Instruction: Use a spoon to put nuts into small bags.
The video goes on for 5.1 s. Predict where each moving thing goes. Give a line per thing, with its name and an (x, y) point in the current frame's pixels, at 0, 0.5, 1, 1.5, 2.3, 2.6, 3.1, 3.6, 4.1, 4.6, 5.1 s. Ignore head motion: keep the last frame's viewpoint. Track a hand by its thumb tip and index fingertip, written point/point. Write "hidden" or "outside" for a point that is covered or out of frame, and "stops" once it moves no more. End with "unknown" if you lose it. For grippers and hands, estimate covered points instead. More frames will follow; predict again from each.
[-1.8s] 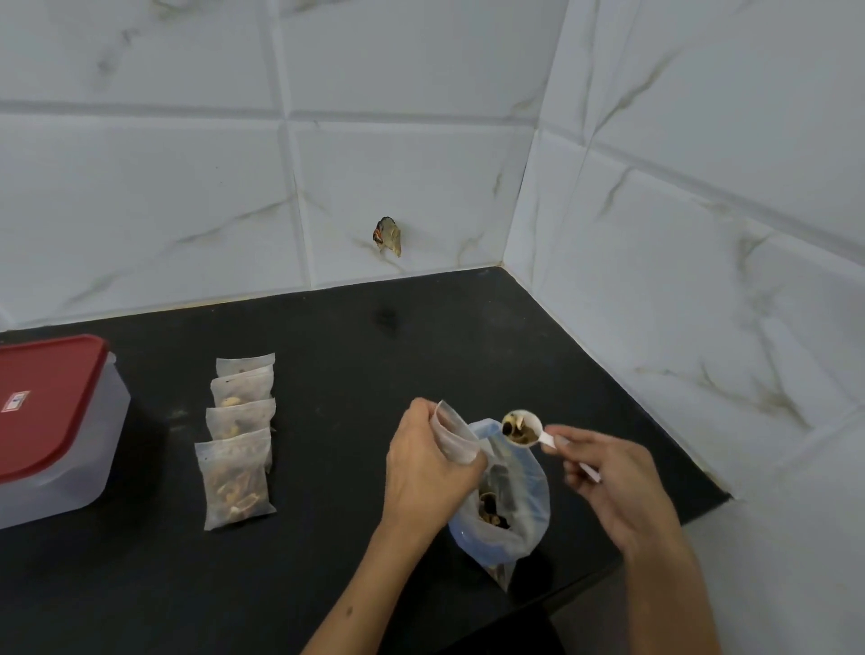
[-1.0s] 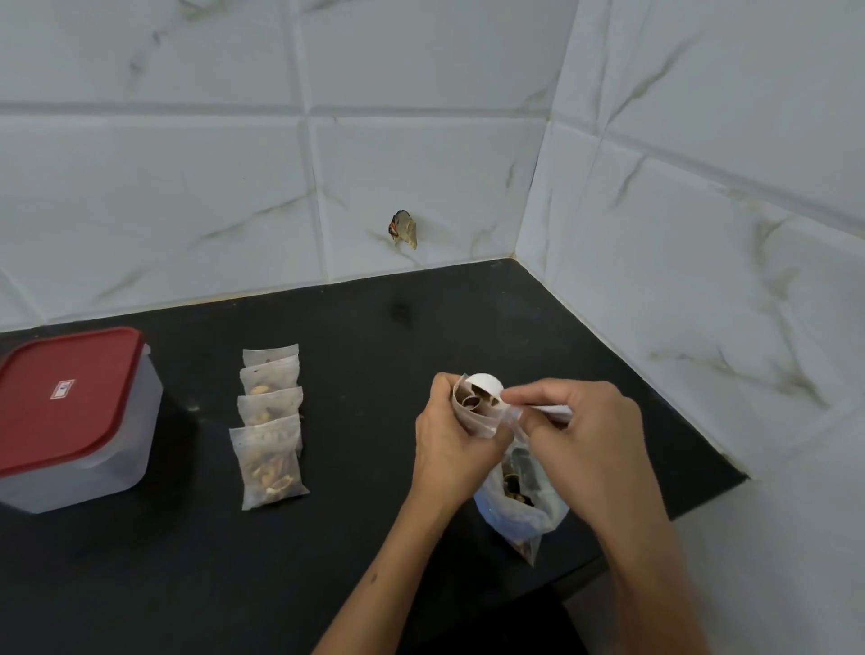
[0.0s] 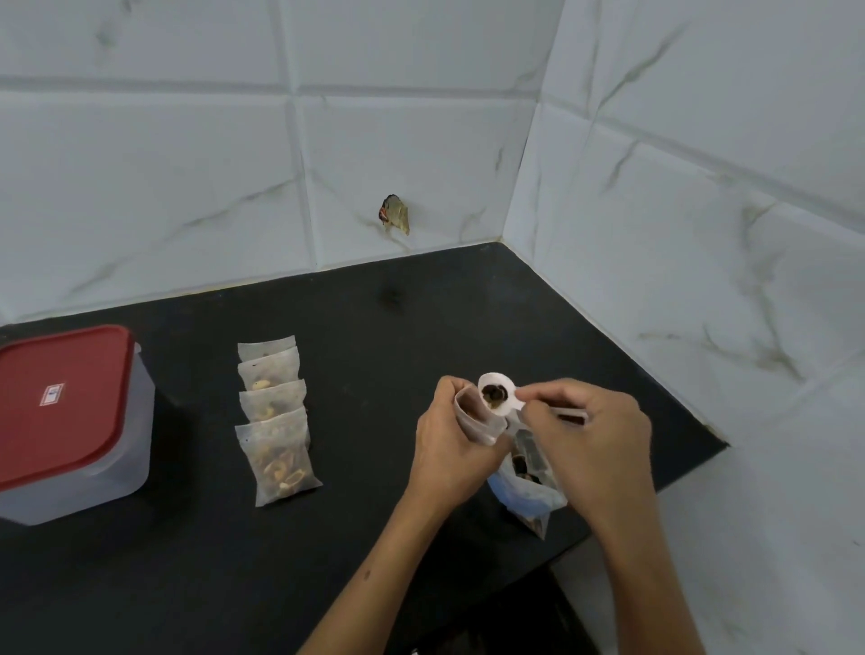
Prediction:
white plastic measuring spoon: (515, 401) (545, 428) (527, 398) (526, 385) (545, 383) (549, 407) (541, 436) (551, 446) (556, 440) (572, 451) (569, 447)
small clear bag of nuts: (477, 420) (484, 404) (466, 377) (453, 377) (464, 418) (464, 421) (484, 444) (502, 446) (514, 449) (513, 451) (512, 464)
large blue-rimmed zip bag of nuts: (527, 483) (527, 483) (512, 424) (516, 412) (526, 414) (526, 414) (528, 411) (541, 419) (558, 422) (576, 426) (589, 435)
left hand: (515, 427)/(484, 402) (512, 408)/(477, 388) (488, 379)/(473, 368) (482, 376)/(459, 367) (490, 427)/(467, 401) (507, 418)/(465, 402) (523, 450)/(482, 429) (543, 454)/(514, 454) (542, 469)/(526, 439) (539, 472)/(533, 437) (536, 474)/(521, 441)
right hand: (527, 401)/(516, 392) (555, 435)/(540, 421) (542, 409)/(521, 400) (539, 387)/(519, 377) (553, 385)/(540, 373) (565, 406)/(545, 397) (540, 450)/(545, 424) (559, 444)/(553, 439) (569, 443)/(555, 434) (582, 463)/(565, 451) (580, 459)/(563, 446)

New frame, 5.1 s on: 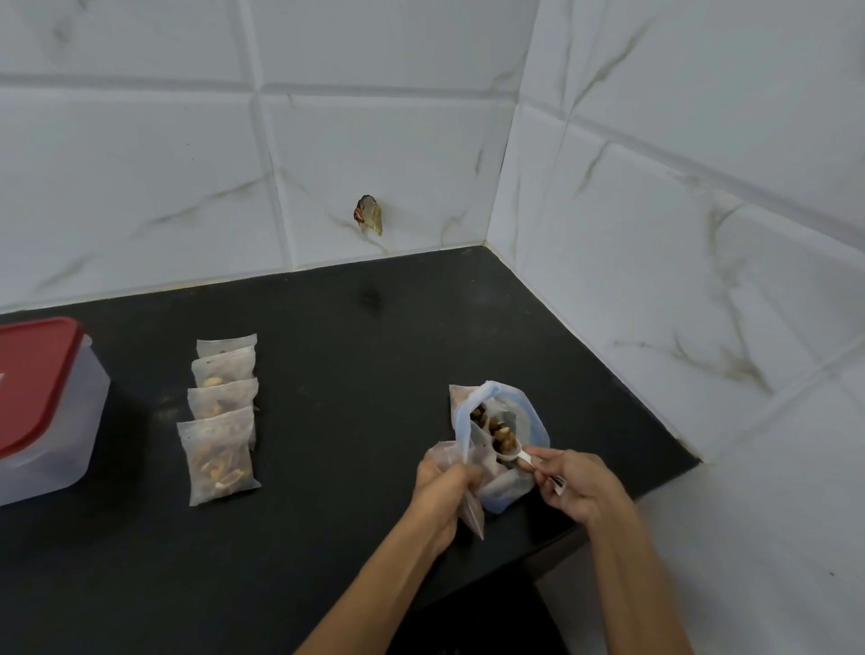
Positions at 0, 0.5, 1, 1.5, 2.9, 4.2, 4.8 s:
white plastic measuring spoon: (523, 456) (533, 439) (516, 394) (492, 382) (510, 437) (505, 445) (505, 445)
small clear bag of nuts: (459, 473) (454, 446) (489, 406) (490, 402) (435, 387) (215, 385) (265, 416)
left hand: (482, 484)/(471, 449) (481, 441)/(451, 425) (516, 399)/(485, 385) (513, 397)/(483, 372) (485, 359)/(450, 389) (155, 347)/(179, 345) (213, 364)/(233, 366)
right hand: (533, 470)/(517, 455) (545, 453)/(530, 436) (532, 399)/(516, 375) (525, 422)/(489, 398) (509, 397)/(509, 388) (217, 346)/(210, 319) (230, 375)/(229, 378)

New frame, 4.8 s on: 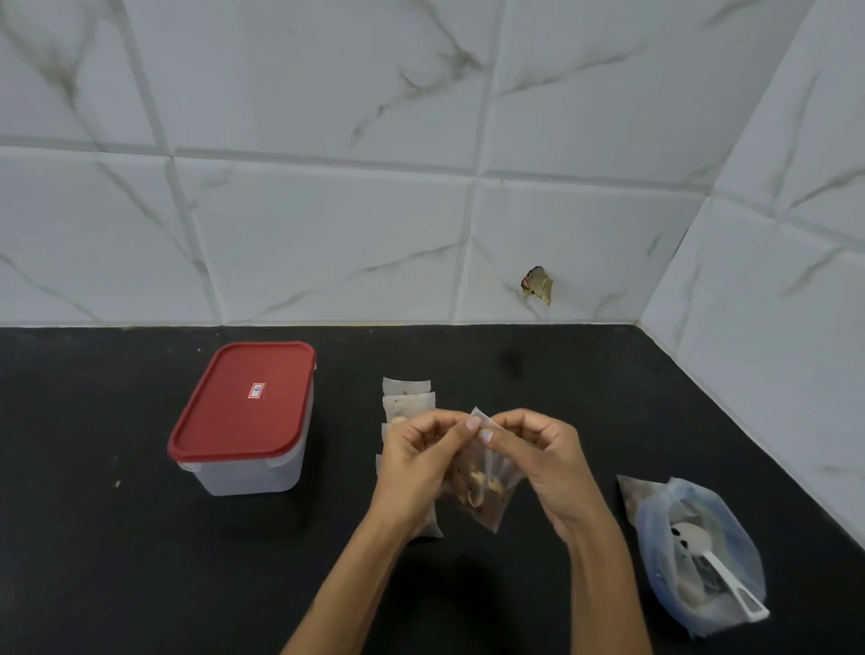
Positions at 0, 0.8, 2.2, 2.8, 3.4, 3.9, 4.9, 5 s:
white plastic measuring spoon: (718, 566) (718, 566) (718, 566) (718, 566) (718, 566) (724, 564) (772, 559) (774, 559)
small clear bag of nuts: (482, 473) (506, 479) (405, 528) (411, 525) (396, 524) stops
left hand: (475, 420)/(483, 424) (497, 430)/(504, 438) (372, 486)/(379, 502) (377, 477)/(367, 472) (491, 454)/(488, 445) (704, 508)/(708, 510) (834, 602)/(740, 531) (836, 607)/(735, 536)
right hand: (480, 432)/(476, 433) (510, 444)/(507, 449) (431, 485)/(426, 490) (434, 470)/(445, 450) (537, 460)/(544, 442) (724, 565)/(738, 574) (773, 560)/(767, 549) (774, 559)/(768, 548)

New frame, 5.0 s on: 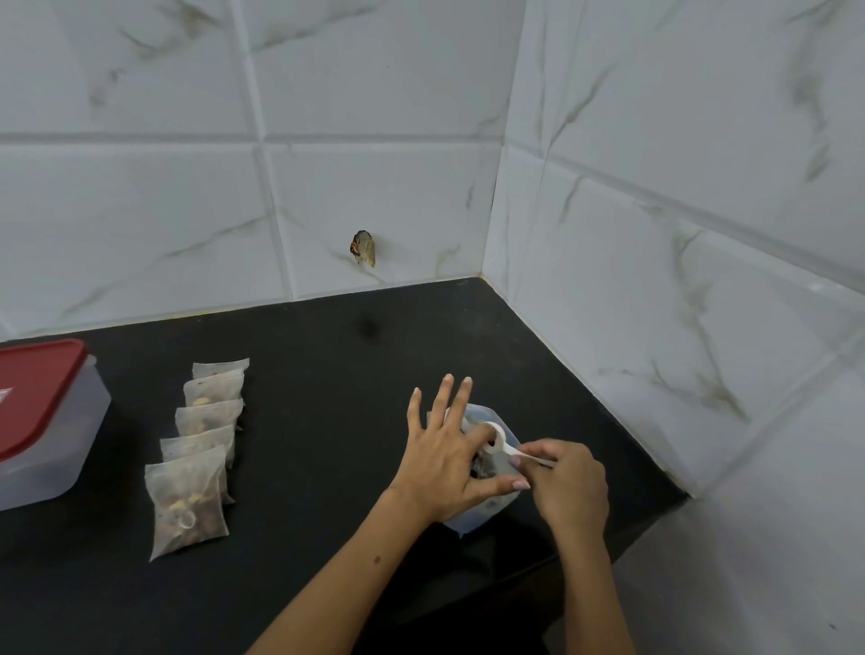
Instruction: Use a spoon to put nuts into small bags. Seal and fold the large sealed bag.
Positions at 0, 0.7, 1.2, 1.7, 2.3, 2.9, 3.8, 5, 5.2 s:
white plastic measuring spoon: (515, 452) (504, 443) (529, 435) (564, 453) (562, 450) (552, 456) stops
large blue-rimmed zip bag of nuts: (489, 473) (489, 473) (489, 473) (489, 473) (489, 473) (457, 461) (363, 445) stops
left hand: (527, 477)/(495, 441) (475, 452)/(464, 447) (529, 444)/(510, 430) (539, 412)/(572, 442) (551, 410)/(560, 430) (421, 436)/(415, 445) (334, 432)/(328, 422) (343, 401)/(319, 384) (329, 397)/(312, 425)
right hand: (517, 452)/(518, 445) (510, 448)/(511, 439) (543, 442)/(536, 437) (573, 463)/(569, 453) (574, 442)/(580, 437) (488, 435)/(498, 434) (398, 427)/(400, 417) (360, 403)/(366, 376) (399, 392)/(418, 399)

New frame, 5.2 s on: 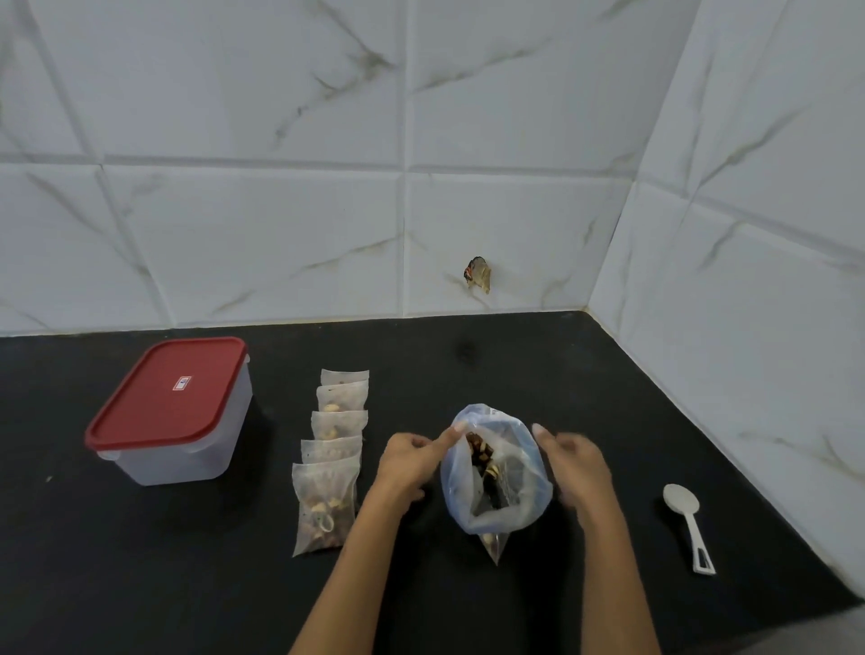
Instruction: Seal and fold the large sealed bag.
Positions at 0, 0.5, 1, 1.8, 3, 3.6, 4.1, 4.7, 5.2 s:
large blue-rimmed zip bag of nuts: (495, 477) (495, 463) (483, 477) (502, 497) (527, 484) (510, 458) (498, 446) (503, 440) (507, 456)
left hand: (464, 424)/(438, 448) (467, 483)/(468, 444) (458, 459)/(443, 447) (461, 477)/(447, 461) (484, 427)/(483, 440) (480, 412)/(469, 408) (481, 415)/(465, 425) (486, 453)/(467, 432) (475, 461)/(459, 432)
right hand: (532, 429)/(544, 437) (535, 468)/(524, 462) (514, 466)/(532, 459) (533, 486)/(548, 467) (530, 409)/(531, 433) (518, 382)/(525, 385) (531, 463)/(528, 459) (538, 415)/(546, 411) (539, 452)/(555, 432)

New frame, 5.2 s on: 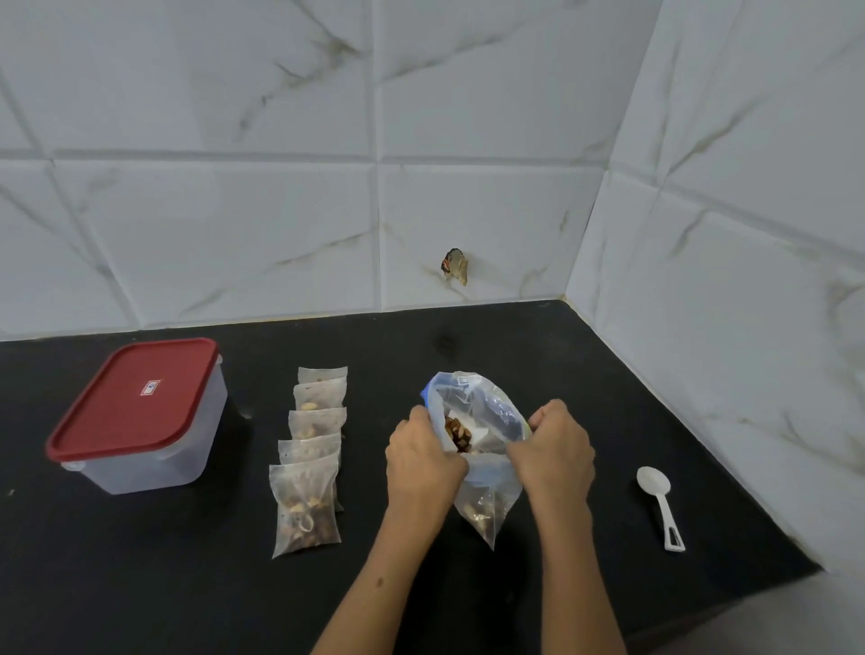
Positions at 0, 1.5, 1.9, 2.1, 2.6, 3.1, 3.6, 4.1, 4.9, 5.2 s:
large blue-rimmed zip bag of nuts: (480, 450) (489, 450) (498, 457) (494, 457) (490, 445) (494, 441) (491, 446) (489, 447) (493, 454) (498, 446)
left hand: (453, 454)/(436, 426) (455, 363)/(456, 381) (464, 381)/(465, 385) (467, 400)/(463, 398) (459, 372)/(456, 375) (458, 392)/(462, 418) (444, 413)/(438, 413) (455, 424)/(461, 440) (465, 441)/(458, 432) (497, 457)/(480, 416)
right hand: (516, 443)/(531, 422) (483, 372)/(495, 374) (493, 391)/(496, 385) (494, 393)/(495, 385) (511, 368)/(507, 362) (531, 400)/(519, 427) (542, 409)/(547, 400) (536, 427)/(532, 447) (518, 449)/(525, 448) (519, 445)/(530, 422)

